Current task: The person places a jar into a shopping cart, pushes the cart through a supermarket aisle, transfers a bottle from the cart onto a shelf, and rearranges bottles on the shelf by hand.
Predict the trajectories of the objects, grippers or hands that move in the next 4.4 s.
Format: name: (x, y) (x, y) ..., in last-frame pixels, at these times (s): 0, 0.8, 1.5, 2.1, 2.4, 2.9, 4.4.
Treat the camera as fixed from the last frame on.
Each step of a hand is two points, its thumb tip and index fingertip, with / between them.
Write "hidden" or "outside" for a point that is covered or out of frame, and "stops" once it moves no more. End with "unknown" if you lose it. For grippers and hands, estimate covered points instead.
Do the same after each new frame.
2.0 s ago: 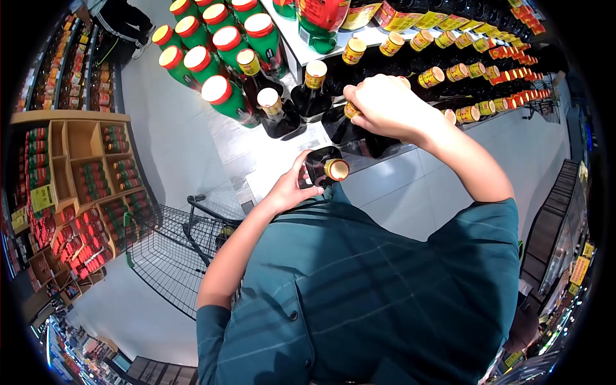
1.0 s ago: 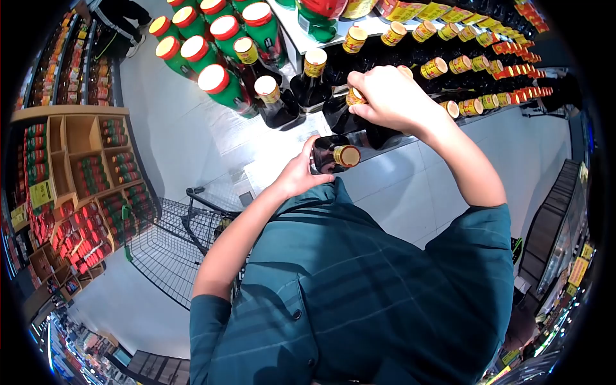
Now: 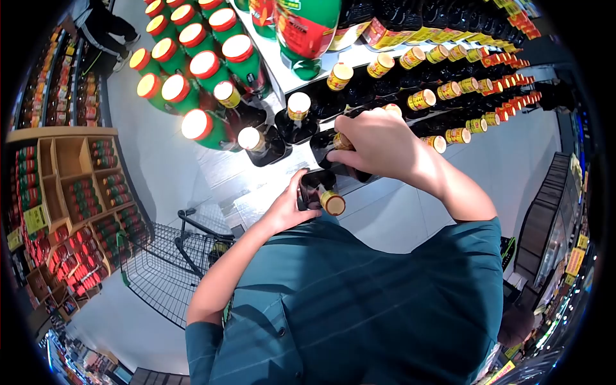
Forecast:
left hand: (319, 214)/(306, 169) (317, 217)/(306, 169) (316, 215)/(301, 170) (313, 212)/(300, 168) (313, 212)/(300, 168) (307, 215)/(291, 173) (236, 143)/(215, 122)
right hand: (336, 150)/(355, 137) (337, 88)/(335, 70) (337, 109)/(329, 79) (318, 103)/(324, 94) (320, 105)/(325, 95) (368, 151)/(367, 130) (234, 97)/(238, 90)

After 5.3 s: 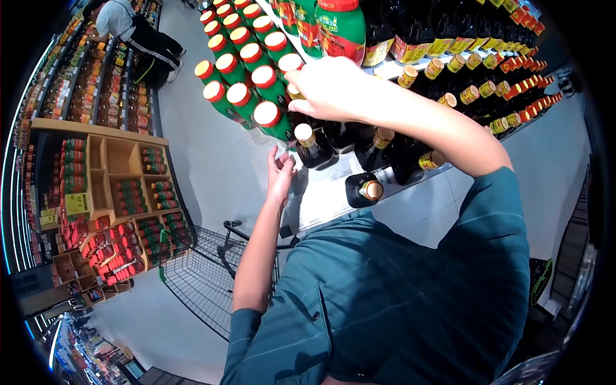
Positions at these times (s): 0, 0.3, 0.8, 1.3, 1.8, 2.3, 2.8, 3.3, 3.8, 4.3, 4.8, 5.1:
dark sauce bottle with yellow cap: (313, 147) (313, 147) (321, 158) (328, 163) (328, 162) (331, 162) (329, 165) (331, 166) (331, 163) (333, 165) (309, 160) (312, 146)
left hand: (294, 161)/(274, 148) (317, 159)/(295, 138) (331, 160)/(315, 154) (338, 165)/(321, 152) (340, 163)/(326, 152) (342, 163)/(328, 147) (343, 166)/(328, 149) (345, 165)/(328, 148) (345, 179)/(326, 152) (348, 176)/(327, 154) (323, 162)/(305, 149) (326, 158)/(301, 139)
right hand: (297, 103)/(300, 81) (371, 156)/(363, 121) (359, 202)/(358, 183) (360, 197)/(360, 189) (362, 199)/(361, 189) (360, 199)/(359, 186) (360, 197)/(358, 190) (360, 198)/(356, 190) (357, 201)/(360, 186) stops

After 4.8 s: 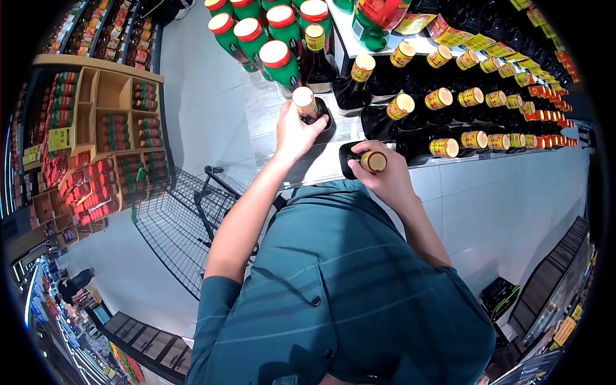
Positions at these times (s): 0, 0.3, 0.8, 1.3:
dark sauce bottle with yellow cap: (311, 113) (318, 99) stops
left hand: (325, 119)/(308, 101) (330, 115)/(306, 89) (319, 124)/(297, 95) (297, 171)/(292, 157)
right hand: (353, 163)/(358, 151) (353, 164)/(358, 151) (364, 176)/(376, 138) (317, 215)/(319, 208)

